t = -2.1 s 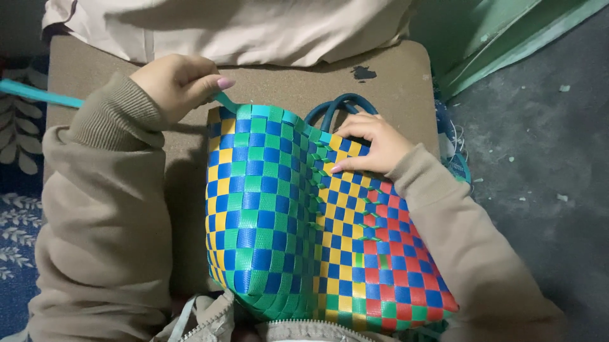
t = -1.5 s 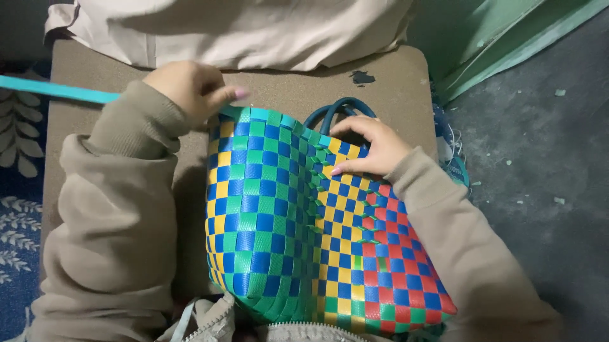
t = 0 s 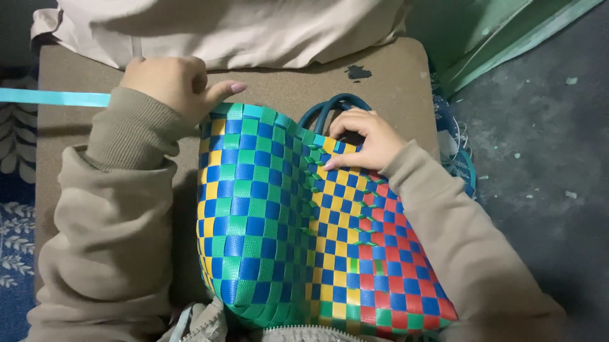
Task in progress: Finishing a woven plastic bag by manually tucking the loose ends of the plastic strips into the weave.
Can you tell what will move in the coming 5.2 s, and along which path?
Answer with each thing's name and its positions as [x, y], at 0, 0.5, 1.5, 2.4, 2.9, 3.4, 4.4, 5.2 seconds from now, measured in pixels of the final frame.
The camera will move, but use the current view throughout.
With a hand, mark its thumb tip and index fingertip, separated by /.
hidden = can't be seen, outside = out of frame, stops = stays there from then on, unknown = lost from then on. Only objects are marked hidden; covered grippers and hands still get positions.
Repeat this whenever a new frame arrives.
multicolored woven plastic bag: [309, 223] [310, 223] [326, 220] stops
long teal plastic strip: [103, 100] [135, 93] [170, 97] [173, 102] [172, 99] [175, 100] [180, 101] [179, 102]
left hand: [248, 89]/[197, 102] [261, 90]/[227, 92] [332, 124]/[339, 119] [329, 135]/[336, 133] [322, 144]/[342, 123] [334, 146]/[332, 136] [359, 143]/[352, 135] [360, 154]/[365, 141]
right hand: [325, 166]/[333, 147] [324, 164]/[331, 146] [355, 130]/[347, 121] [354, 134]/[347, 132] [354, 130]/[345, 127] [354, 132]/[347, 130] [355, 130]/[360, 132] [354, 129]/[353, 130]

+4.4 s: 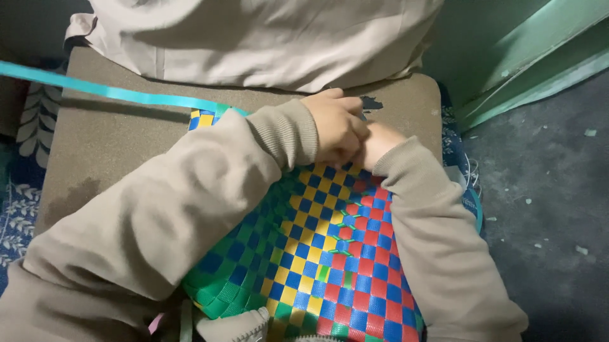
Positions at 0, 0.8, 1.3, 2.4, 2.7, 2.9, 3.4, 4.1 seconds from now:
long teal plastic strip: [181, 102] [182, 104] [185, 105] [179, 120] [174, 127] stops
left hand: [347, 160]/[340, 151] [348, 171]/[355, 160] [331, 169]/[331, 160] [347, 154]/[333, 160] [321, 151]/[313, 158] [315, 157]/[308, 146] [322, 181]/[324, 167] [346, 131]/[338, 137]
right hand: [346, 148]/[353, 152] [347, 148]/[347, 150] [349, 152]/[345, 153] [343, 156]/[331, 153] [333, 157]/[322, 153] [332, 156]/[323, 154] [331, 155]/[326, 153] [320, 157]/[324, 154]

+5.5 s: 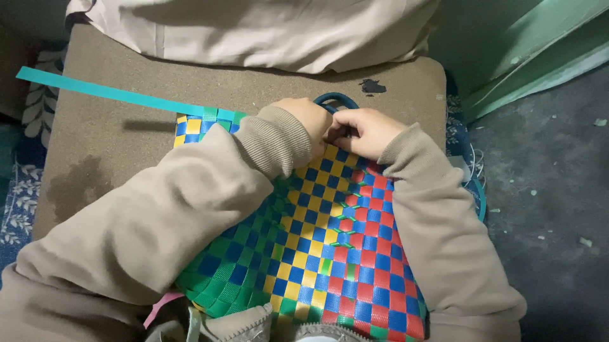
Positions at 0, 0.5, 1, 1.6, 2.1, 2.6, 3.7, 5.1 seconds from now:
left hand: [319, 141]/[307, 144] [327, 142]/[318, 139] [324, 151]/[316, 146] [335, 154]/[325, 142] [335, 155]/[324, 142] [324, 145]/[314, 136] [328, 151]/[319, 141] [322, 147]/[312, 139]
right hand: [336, 142]/[328, 141] [337, 140]/[327, 141] [350, 148]/[339, 144] [342, 157]/[343, 146] [342, 160]/[341, 151] [346, 155]/[349, 153] [341, 161]/[329, 135] [350, 170]/[343, 151]

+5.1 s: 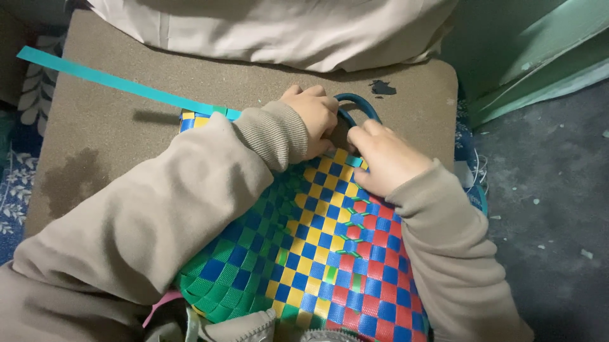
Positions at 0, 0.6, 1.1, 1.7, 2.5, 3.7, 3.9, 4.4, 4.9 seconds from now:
multicolored woven plastic bag: [309, 234] [310, 233] [309, 234] [305, 232] [294, 235] [275, 240] [273, 226] [276, 220] [274, 221]
long teal plastic strip: [183, 103] [184, 102] [183, 103] [182, 101] [154, 85] [107, 103] [106, 98] [114, 100] [113, 101]
left hand: [331, 148]/[321, 138] [333, 146]/[321, 139] [336, 148]/[322, 142] [343, 153]/[322, 143] [310, 144]/[309, 131] [348, 120]/[321, 117] [333, 139]/[324, 118] [292, 146]/[305, 133] [293, 146]/[311, 138]
right hand: [359, 173]/[352, 152] [358, 165]/[351, 155] [355, 158]/[353, 155] [356, 153]/[352, 151] [344, 152]/[338, 146] [300, 139]/[309, 142] [329, 132]/[332, 136] [339, 110]/[331, 103] [336, 129]/[325, 120]

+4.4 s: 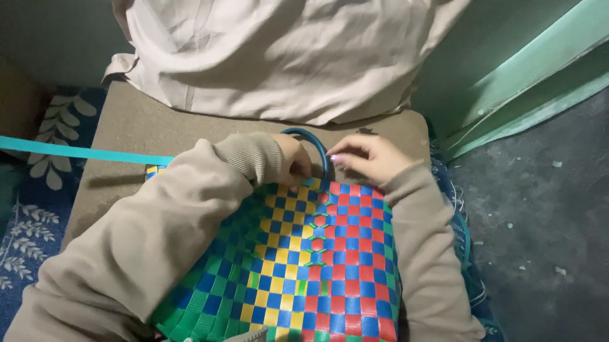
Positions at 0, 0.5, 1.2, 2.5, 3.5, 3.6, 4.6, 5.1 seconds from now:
long teal plastic strip: [148, 160] [147, 160] [150, 162] [153, 165] [159, 165] [161, 164] [169, 166] [174, 164]
left hand: [295, 191]/[305, 179] [296, 190]/[311, 183] [305, 187]/[308, 182] [329, 176]/[323, 174] [328, 190]/[324, 186] [331, 182]/[325, 184] [335, 161]/[327, 176] [338, 161]/[331, 171]
right hand: [334, 161]/[327, 155] [333, 176]/[323, 168] [339, 161]/[332, 158] [339, 163]/[334, 162] [339, 194]/[337, 186] [334, 188]/[332, 185] [341, 196]/[338, 158] [339, 197]/[324, 179]

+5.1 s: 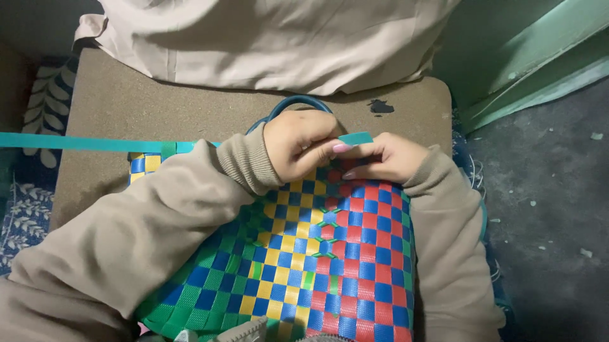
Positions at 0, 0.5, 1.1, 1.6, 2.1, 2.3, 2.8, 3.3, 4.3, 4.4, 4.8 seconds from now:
long teal plastic strip: [137, 146] [135, 146] [138, 147] [138, 147] [139, 147] [142, 147] [143, 147] [144, 147] [151, 148] [153, 149] [143, 148]
left hand: [344, 138]/[335, 151] [337, 131]/[340, 115] [321, 154]/[317, 151] [318, 152]/[313, 147] [327, 150]/[326, 144] [332, 154]/[331, 146] [337, 157]/[338, 136] [345, 159]/[348, 145] [351, 141]/[345, 154] [348, 134]/[340, 151] [340, 128]/[350, 115]
right hand: [345, 178]/[327, 158] [346, 181]/[330, 161] [345, 175]/[331, 151] [346, 176]/[329, 152] [346, 179]/[331, 156] [346, 178]/[330, 156] [345, 173]/[330, 153] [346, 168]/[332, 151] [346, 163]/[334, 154] [345, 163]/[332, 149] [349, 175]/[333, 156]

